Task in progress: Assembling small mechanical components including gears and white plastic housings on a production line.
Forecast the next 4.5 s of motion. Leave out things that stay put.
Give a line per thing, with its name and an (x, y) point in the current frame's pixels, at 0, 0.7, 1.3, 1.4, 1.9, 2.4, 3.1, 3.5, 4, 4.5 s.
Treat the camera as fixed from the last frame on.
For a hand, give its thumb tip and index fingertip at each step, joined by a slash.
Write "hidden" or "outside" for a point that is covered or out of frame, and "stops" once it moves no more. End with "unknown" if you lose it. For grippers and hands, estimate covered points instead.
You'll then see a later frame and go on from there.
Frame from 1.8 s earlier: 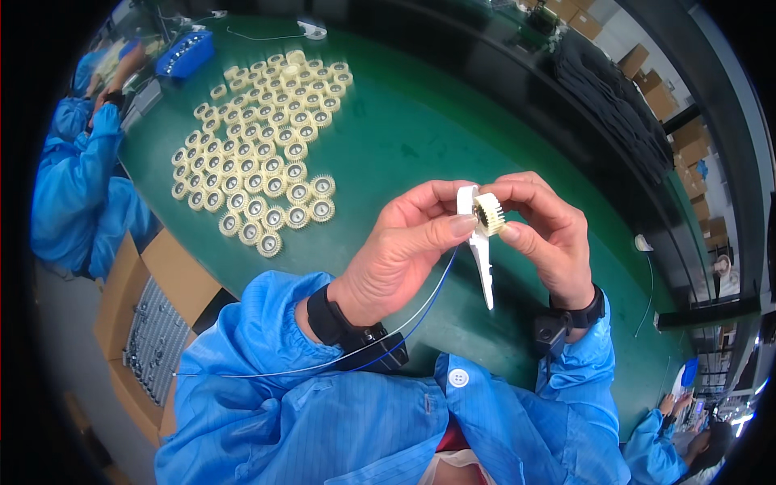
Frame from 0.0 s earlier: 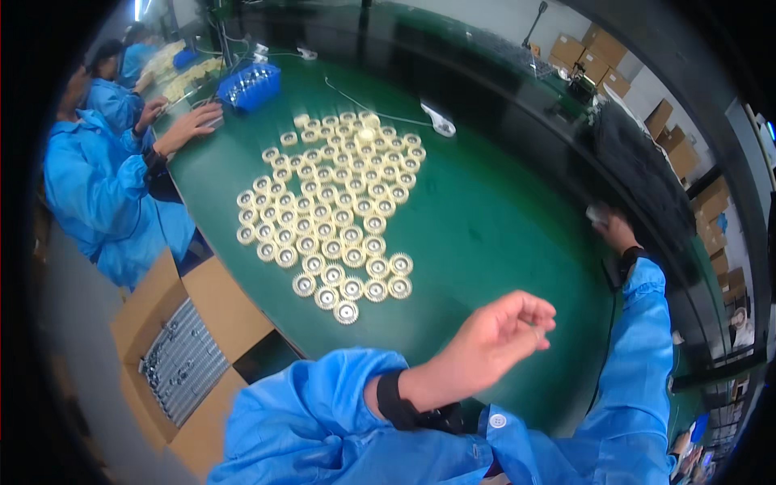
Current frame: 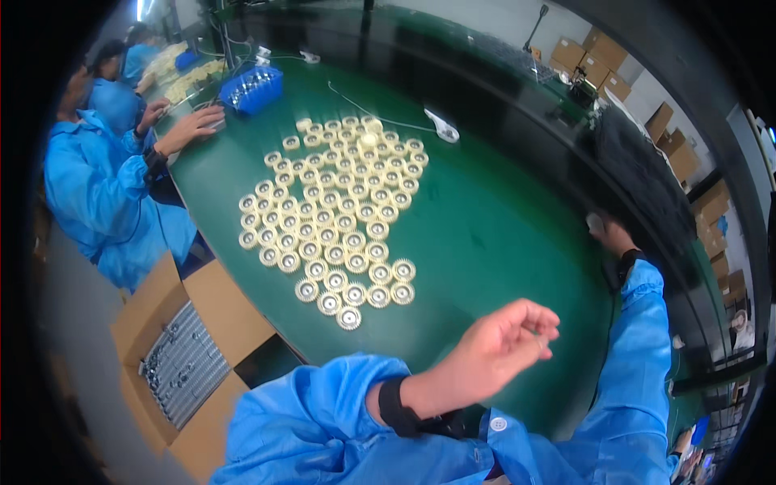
white plastic housing with wire: (595, 223) (588, 284) stops
white plastic housing with wire: (444, 129) (429, 143) (526, 353) (528, 355) (539, 353) (548, 381) (519, 320) (523, 327) (524, 327) (506, 341)
cream plastic gear: (404, 270) (404, 270) (404, 270) (404, 270) (405, 272) (410, 271) (564, 321) (547, 325) (545, 319) (522, 318)
left hand: (541, 341)/(554, 319) (547, 349)/(550, 341) (533, 302)/(553, 330) (536, 310)/(559, 325) (557, 336)/(586, 302) (537, 328)/(562, 302) (526, 315)/(537, 291) (527, 317)/(539, 300) (526, 311)/(542, 300) (515, 311)/(533, 310)
right hand: (592, 232)/(593, 213) (474, 153)/(475, 135) (545, 351)/(550, 324) (552, 351)/(555, 320) (434, 288)/(410, 269) (420, 280)/(414, 260) (556, 342)/(566, 299) (538, 343)/(545, 305) (539, 334)/(550, 303) (515, 335)/(526, 312)

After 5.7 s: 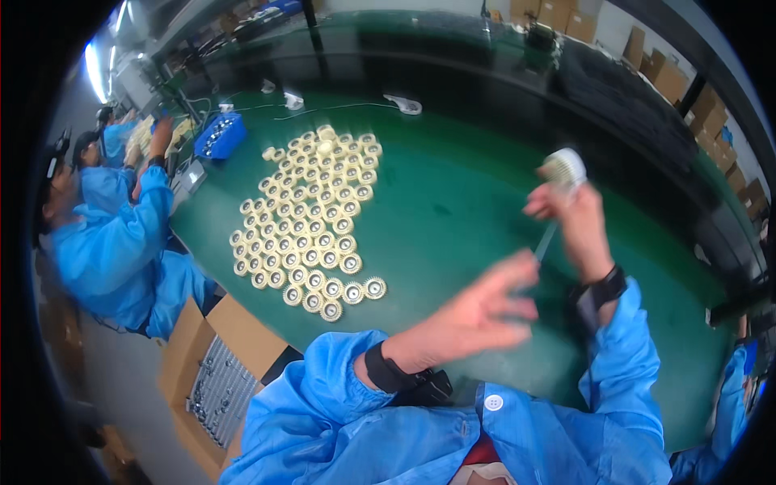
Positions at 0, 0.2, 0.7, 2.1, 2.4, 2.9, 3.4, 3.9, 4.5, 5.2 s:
white plastic housing with wire: (570, 169) (614, 156) (679, 250) stops
white plastic housing with wire: (405, 104) (405, 104) (418, 97) (502, 432) (496, 352) (521, 302) (509, 298) (506, 327) (582, 186) (595, 175)
cream plastic gear: (375, 287) (375, 287) (375, 287) (371, 290) (489, 252) (550, 275) (517, 285) (518, 307) (572, 217) (591, 176)
left hand: (511, 303)/(509, 247) (525, 340)/(545, 321) (522, 331)/(536, 320) (469, 465)/(537, 443) (503, 350)/(549, 297) (500, 284)/(519, 244) (507, 291)/(518, 253) (521, 300)/(530, 268) (509, 275)/(519, 266) (524, 298)/(535, 296)
right hand: (542, 208)/(536, 186) (627, 177)/(635, 154) (439, 115)/(449, 89) (397, 296)/(388, 274) (505, 257)/(498, 230) (550, 285)/(542, 241) (528, 304)/(527, 265) (523, 324)/(535, 260) (575, 195)/(570, 166) (585, 178)/(590, 151)

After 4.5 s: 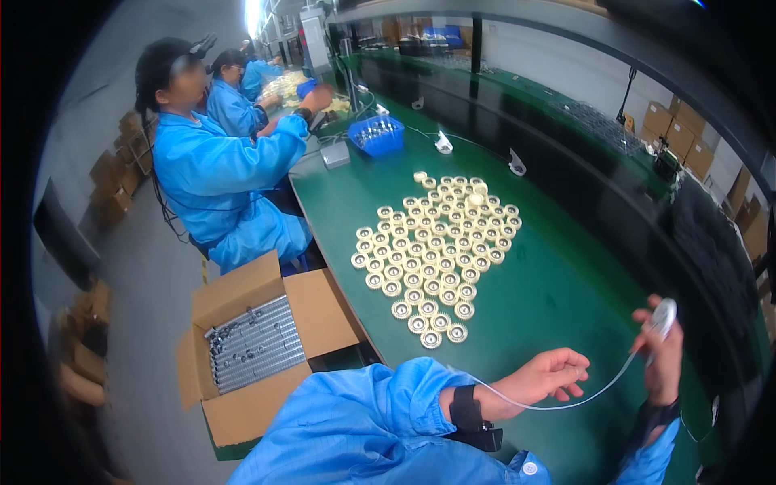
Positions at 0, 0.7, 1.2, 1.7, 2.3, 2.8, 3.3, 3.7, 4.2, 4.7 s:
cream plastic gear: (643, 341) (664, 313) (665, 310) (665, 310) (665, 310) (665, 310) hidden hidden hidden hidden
white plastic housing with wire: (517, 162) (517, 162) (517, 162) (565, 196) (564, 361) (555, 381) (544, 368) (549, 364) (598, 364) (590, 374)
cream plastic gear: (496, 256) (496, 256) (496, 256) (496, 256) (496, 256) (496, 256) (505, 260) (544, 293) (609, 352) (588, 365)
left hand: (582, 369)/(588, 366) (587, 390)/(593, 393) (569, 415)/(580, 410) (554, 399)/(561, 400) (569, 360)/(593, 367) (563, 408)/(596, 380) (566, 376)/(593, 361) (560, 346)/(591, 348) (574, 350)/(591, 339) (574, 364)/(588, 345)
right hand: (649, 325)/(654, 300) (658, 314)/(670, 291) (544, 224)/(551, 205) (571, 208)/(571, 194) (579, 400)/(560, 386) (542, 275)/(536, 242) (504, 270)/(509, 254) (579, 358)/(578, 338) (612, 367)/(618, 327) (587, 382)/(599, 350)

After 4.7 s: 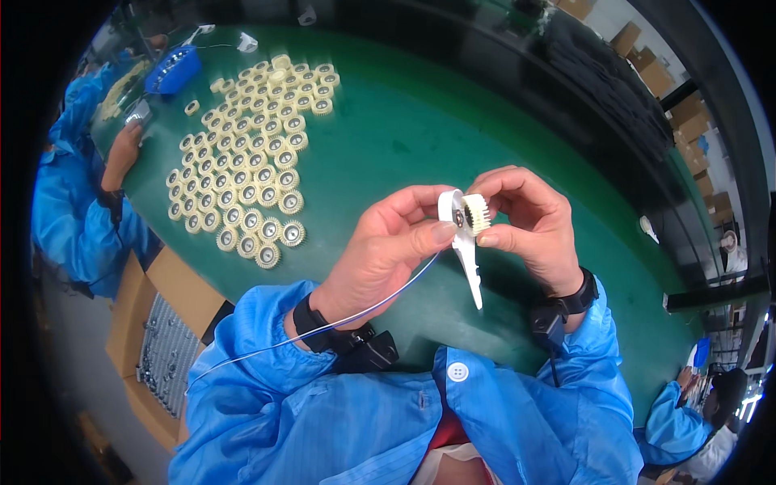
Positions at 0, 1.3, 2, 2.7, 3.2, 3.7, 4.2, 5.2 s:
white plastic housing with wire: (462, 238) (563, 138) (592, 158) (617, 179) stops
cream plastic gear: (477, 215) (553, 124) hidden hidden hidden hidden hidden hidden
white plastic housing with wire: (307, 16) (307, 16) (307, 16) outside (416, 182) (466, 230) (480, 252) (492, 308)
left hand: (444, 222)/(460, 190) (450, 228)/(465, 212) (442, 257)/(460, 246) (393, 239)/(417, 242) (442, 232)/(453, 178) (439, 227)/(443, 210) (470, 252)/(475, 243) (468, 321)/(523, 268)
right hand: (479, 241)/(478, 192) (566, 123)/(558, 113) (542, 110)/(541, 92) (413, 37)/(410, 34) (453, 280)/(459, 188) (474, 121)/(427, 131) (494, 316)/(506, 216) (330, 124)/(331, 100)

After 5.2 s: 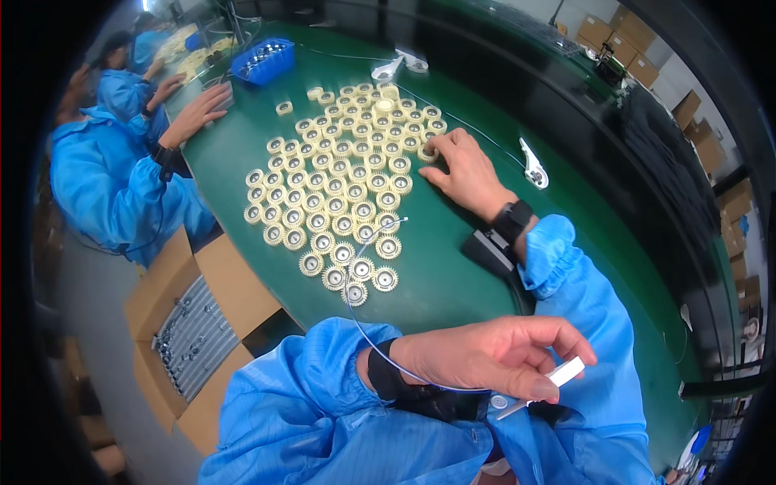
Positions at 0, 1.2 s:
white plastic housing with wire: (552, 381) (585, 337)
cream plastic gear: (428, 152) (586, 323)
left hand: (554, 399)/(594, 358) (570, 314)/(579, 289)
right hand: (429, 171)/(433, 146) (584, 340)/(592, 305)

